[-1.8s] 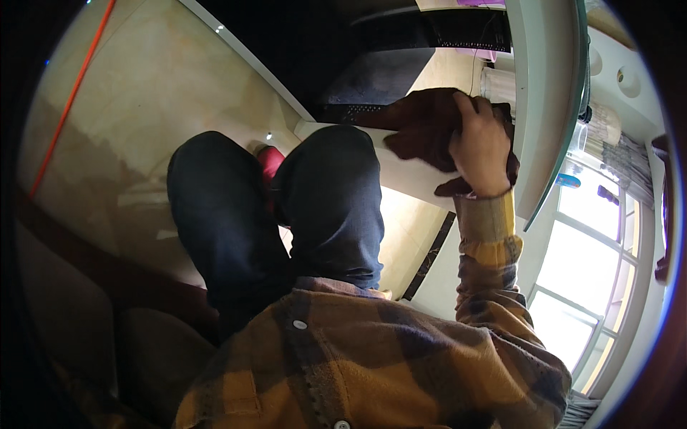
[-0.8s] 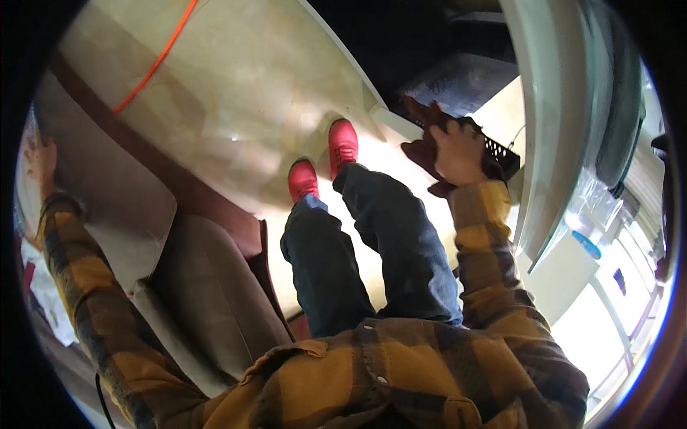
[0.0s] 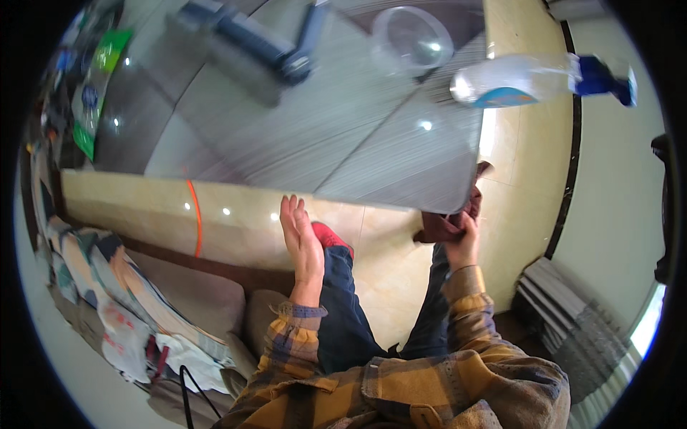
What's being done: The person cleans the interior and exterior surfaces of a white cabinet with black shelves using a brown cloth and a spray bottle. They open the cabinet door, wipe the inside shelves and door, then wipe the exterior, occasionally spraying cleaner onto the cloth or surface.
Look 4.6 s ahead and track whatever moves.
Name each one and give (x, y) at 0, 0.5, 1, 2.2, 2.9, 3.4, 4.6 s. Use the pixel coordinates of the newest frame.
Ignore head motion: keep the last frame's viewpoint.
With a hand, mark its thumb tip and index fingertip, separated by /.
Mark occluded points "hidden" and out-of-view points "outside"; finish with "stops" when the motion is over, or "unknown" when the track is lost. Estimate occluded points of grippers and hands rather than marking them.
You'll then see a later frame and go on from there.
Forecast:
brown cleaning cloth: (451, 220) (399, 181) (377, 171) (334, 114) (297, 110) (326, 17) (353, 30)
left hand: (294, 213)/(287, 196) (288, 200)/(295, 189) (298, 224)/(299, 217) (313, 265)/(305, 256) (327, 279)/(323, 268) (334, 282)/(331, 270) (366, 36)/(334, 22)
right hand: (460, 216)/(456, 201) (408, 187)/(407, 176) (378, 190)/(373, 177) (341, 130)/(334, 128) (311, 135)/(303, 136) (310, 22)/(308, 14) (369, 13)/(365, 7)

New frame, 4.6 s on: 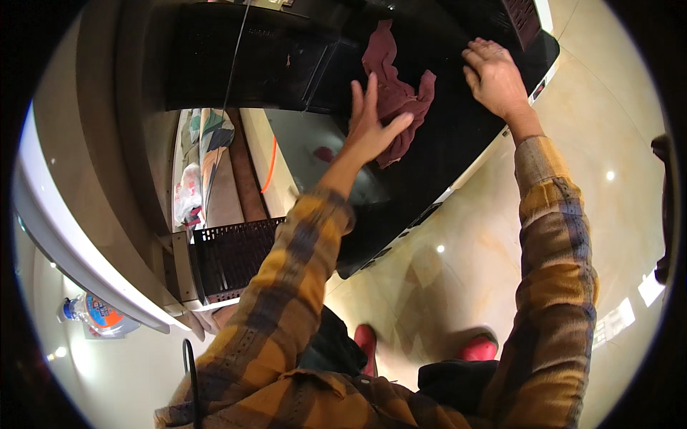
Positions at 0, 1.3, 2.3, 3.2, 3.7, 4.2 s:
brown cleaning cloth: (395, 99) (287, 85) (308, 127) (338, 115) (454, 68) (400, 157)
left hand: (412, 119)/(370, 75) (276, 80)/(282, 59) (303, 105)/(299, 110) (328, 118)/(326, 99) (464, 73)/(459, 47) (401, 169)/(399, 143)
right hand: (470, 66)/(468, 51) (499, 58)/(493, 39) (504, 59)/(495, 39) (500, 61)/(493, 42) (510, 55)/(495, 32) (600, 228)/(597, 216)

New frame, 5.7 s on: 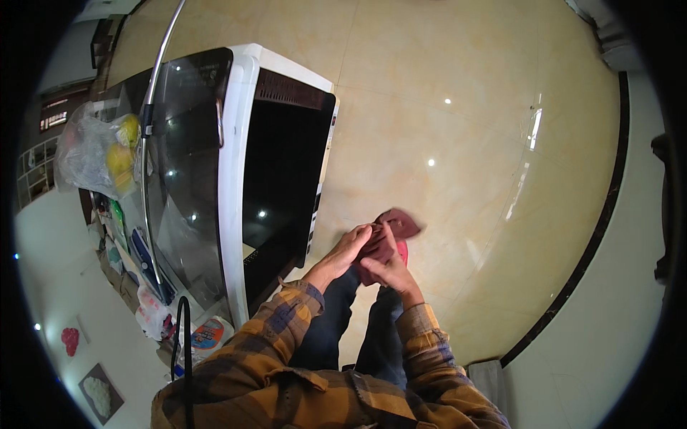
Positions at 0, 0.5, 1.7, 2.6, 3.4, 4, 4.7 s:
brown cleaning cloth: (381, 242) (383, 157) (345, 66) outside outside (161, 33) (165, 70)
left hand: (368, 227)/(379, 227) (372, 149)/(371, 137) (330, 68)/(329, 68) unknown
right hand: (361, 260)/(382, 222) (379, 168)/(384, 143) (404, 48)/(402, 48) outside outside (156, 31)/(155, 38) (155, 74)/(158, 84)

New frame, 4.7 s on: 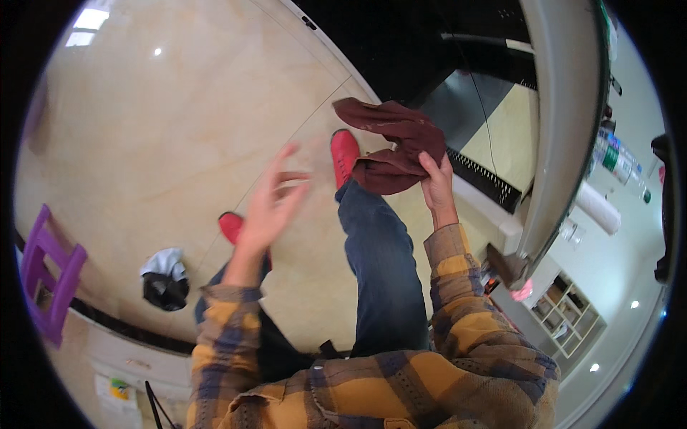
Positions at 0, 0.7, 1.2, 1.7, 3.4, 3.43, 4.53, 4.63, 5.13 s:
brown cleaning cloth: (397, 145) (434, 80) (469, 79) hidden (316, 11) (328, 25) (400, 37) (428, 71) (375, 44)
left hand: (303, 184)/(292, 143) (233, 107)/(226, 89) (230, 122)/(227, 108) (245, 131)/(244, 118) (237, 140)/(238, 129) (237, 140)/(238, 130) (237, 134)/(239, 124) (236, 135)/(239, 125) (254, 125)/(259, 114)
right hand: (422, 152)/(426, 132) (440, 62)/(457, 61) (471, 78)/(485, 77) (464, 29)/(459, 26) (332, 17)/(319, 10) (344, 29)/(331, 22) (397, 47)/(405, 31) (428, 64)/(442, 56) (363, 56)/(373, 34)

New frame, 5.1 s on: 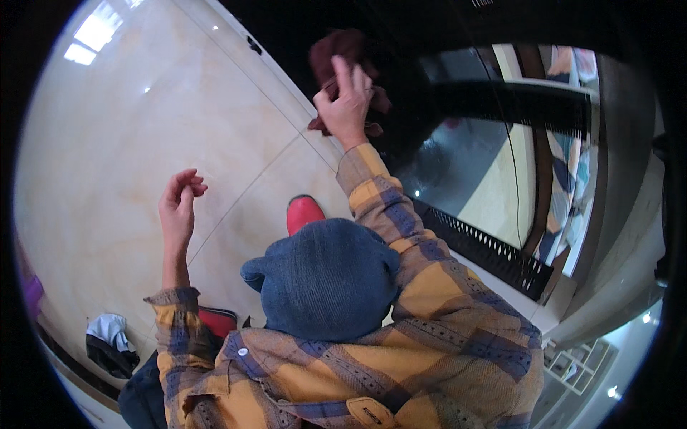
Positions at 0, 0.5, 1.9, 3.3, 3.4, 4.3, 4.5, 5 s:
brown cleaning cloth: (343, 75) (386, 138) (252, 40) (305, 66) (264, 20) outside outside outside
left hand: (186, 185)/(193, 172) (178, 179)/(185, 165) (85, 240)/(88, 222) (68, 245)/(67, 229) (70, 241)/(69, 223) (72, 261)/(73, 245) (71, 256)/(71, 241) (73, 267)/(70, 250)
right hand: (328, 93)/(340, 62) (370, 145)/(394, 127) (261, 31)/(258, 5) (303, 69)/(312, 26) (264, 23)/outside outside outside outside

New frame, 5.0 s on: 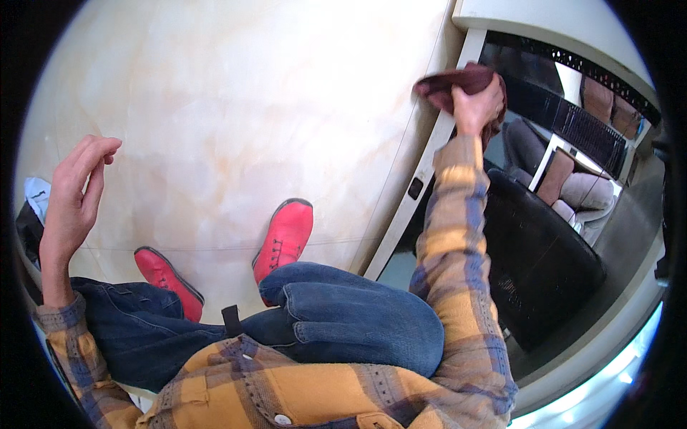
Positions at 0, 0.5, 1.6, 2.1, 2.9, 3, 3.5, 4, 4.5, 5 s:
brown cleaning cloth: (462, 89) (468, 91) (444, 109) (457, 80) (362, 212) (377, 221) (338, 211) (643, 298) hidden hidden
left hand: (94, 166)/(109, 145) (85, 174)/(96, 148) (71, 181)/(83, 158) (83, 162)/(99, 139) (378, 213)/(384, 202) (383, 227)/(391, 214) (330, 196)/(347, 192) unknown
right hand: (455, 89)/(493, 76) (460, 89)/(490, 84) (424, 135)/(425, 124) (443, 107)/(444, 88) (410, 210)/(412, 195) (411, 214)/(400, 204) (428, 209)/(434, 197) unknown

